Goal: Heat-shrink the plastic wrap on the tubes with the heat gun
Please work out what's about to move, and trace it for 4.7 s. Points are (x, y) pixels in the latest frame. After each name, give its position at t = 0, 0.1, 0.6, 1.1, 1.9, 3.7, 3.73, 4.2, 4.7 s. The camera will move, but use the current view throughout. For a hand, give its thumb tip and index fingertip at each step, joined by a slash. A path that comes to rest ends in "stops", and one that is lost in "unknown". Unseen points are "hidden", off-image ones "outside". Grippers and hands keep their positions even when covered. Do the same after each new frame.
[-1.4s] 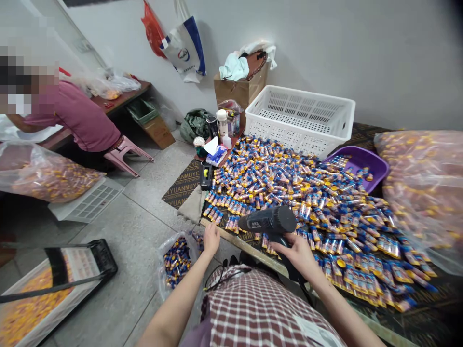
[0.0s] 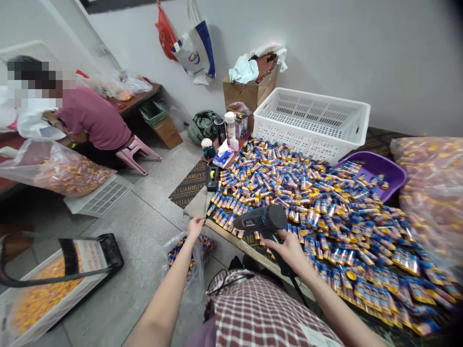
black heat gun: (265, 221) (258, 217) (246, 211) (327, 246) (438, 333) hidden hidden outside outside
left hand: (202, 220)/(203, 219) (199, 226)/(200, 224) (192, 245)/(193, 244) (220, 220)/(221, 218) (276, 249)/(273, 244) (311, 261)/(310, 259) (311, 263)/(311, 260) (308, 272)/(302, 269) (323, 289)/(317, 286)
right hand: (266, 240)/(265, 235) (259, 235)/(259, 231) (249, 229)/(248, 226) (322, 266)/(321, 264) outside unknown

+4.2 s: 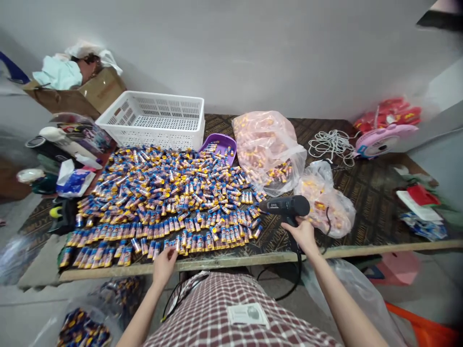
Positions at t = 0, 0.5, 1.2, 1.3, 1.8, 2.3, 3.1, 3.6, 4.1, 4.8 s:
black heat gun: (288, 207) (250, 214) (261, 188) (263, 188) (211, 186) (206, 180) (174, 174) (198, 169) (255, 211) (297, 234)
left hand: (177, 252)/(177, 251) (185, 258)/(185, 257) (169, 253)/(170, 252) (168, 252)/(169, 252) (155, 248)/(158, 247) (152, 249)/(155, 248) (145, 255)/(148, 253) (141, 259)/(144, 257) (180, 228)/(184, 228) (208, 221)/(212, 221)
right hand: (282, 223)/(288, 225) (252, 232)/(252, 227) (253, 201)/(258, 203) (254, 200)/(260, 203) (208, 202)/(212, 199) (202, 195)/(206, 193) (169, 189)/(175, 186) (191, 185)/(198, 184) (244, 227)/(252, 227) (286, 247)/(292, 247)

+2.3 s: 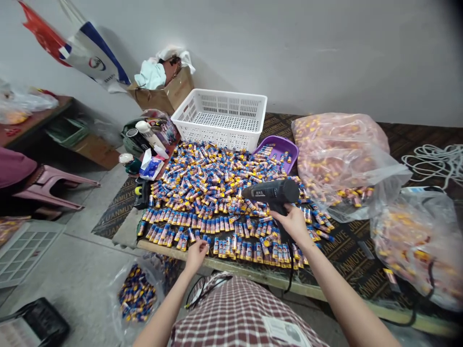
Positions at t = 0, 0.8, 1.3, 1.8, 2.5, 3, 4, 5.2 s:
black heat gun: (275, 193) (242, 180) (269, 179) (339, 247) (416, 302) outside (420, 306) (403, 308)
left hand: (207, 245)/(208, 245) (201, 249)/(203, 248) (196, 251)/(198, 249) (233, 231)/(236, 232) (262, 232)/(265, 233) (291, 238)/(296, 241) unknown
right hand: (270, 210)/(272, 206) (238, 196)/(240, 192) (260, 196)/(264, 195) (324, 263)/(331, 263) (396, 315)/(400, 314) outside (411, 325)/(403, 317) (399, 333)/(392, 324)

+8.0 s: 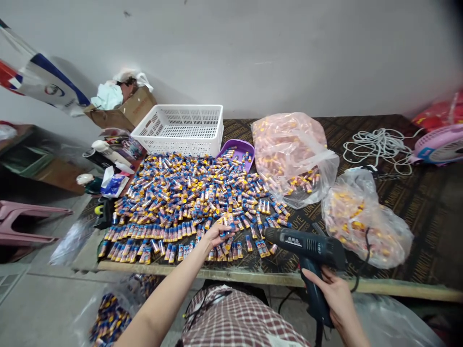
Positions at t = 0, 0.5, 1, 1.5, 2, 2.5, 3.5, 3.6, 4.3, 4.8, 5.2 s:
black heat gun: (310, 250) (287, 226) (272, 246) (258, 243) (319, 256) (273, 256) (270, 259) (256, 257) (202, 255) (242, 274) (228, 273)
left hand: (229, 228)/(231, 220) (216, 207)/(209, 200) (199, 260)/(200, 259) (191, 257)/(193, 254) (233, 240)/(226, 228) (197, 233)/(193, 226) (202, 226)/(193, 213) (190, 223)/(181, 212) (158, 255)/(162, 251) (195, 252)/(189, 239) (180, 245)/(180, 233)
right hand: (305, 270)/(307, 264) (283, 246)/(286, 242) (272, 270)/(271, 262) (260, 266)/(260, 258) (312, 275)/(315, 270) (276, 281)/(275, 273) (265, 283)/(270, 277) (252, 282)/(258, 277) (196, 280)/(204, 272) (229, 295)/(242, 290) (212, 294)/(224, 289)

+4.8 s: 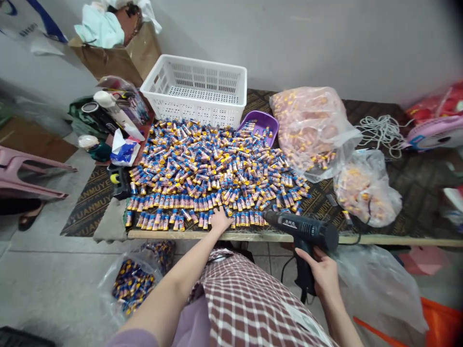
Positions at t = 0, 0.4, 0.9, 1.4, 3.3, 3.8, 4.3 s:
black heat gun: (304, 232) (287, 233) (272, 220) (243, 213) hidden (274, 221) (270, 214)
left hand: (231, 219)/(222, 209) (216, 214)/(213, 203) (204, 208)/(198, 203) (183, 207)/(179, 201) unknown
right hand: (297, 249)/(301, 245) (278, 249)/(282, 246) (265, 236)/(268, 234) (242, 233)/(243, 227) unknown

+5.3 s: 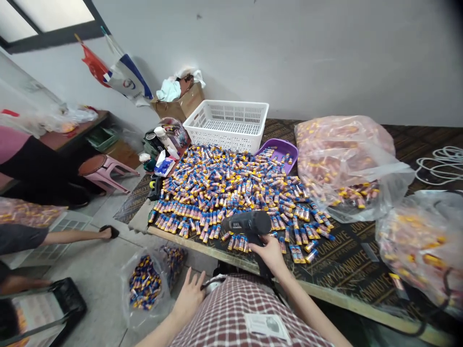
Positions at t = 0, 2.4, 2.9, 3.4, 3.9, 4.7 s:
black heat gun: (250, 225) (216, 213) (199, 205) (177, 189) (222, 240) (345, 310)
left hand: (204, 294)/(204, 294) (140, 221)/(146, 215) (152, 229)/(158, 219) (153, 237)/(157, 232) (178, 230)/(181, 229) (238, 246)/(243, 232)
right hand: (252, 246)/(252, 241) (206, 229)/(215, 229) (190, 219)/(198, 217) (172, 201)/(178, 198) (206, 255)/(216, 255) (318, 315)/(329, 319)

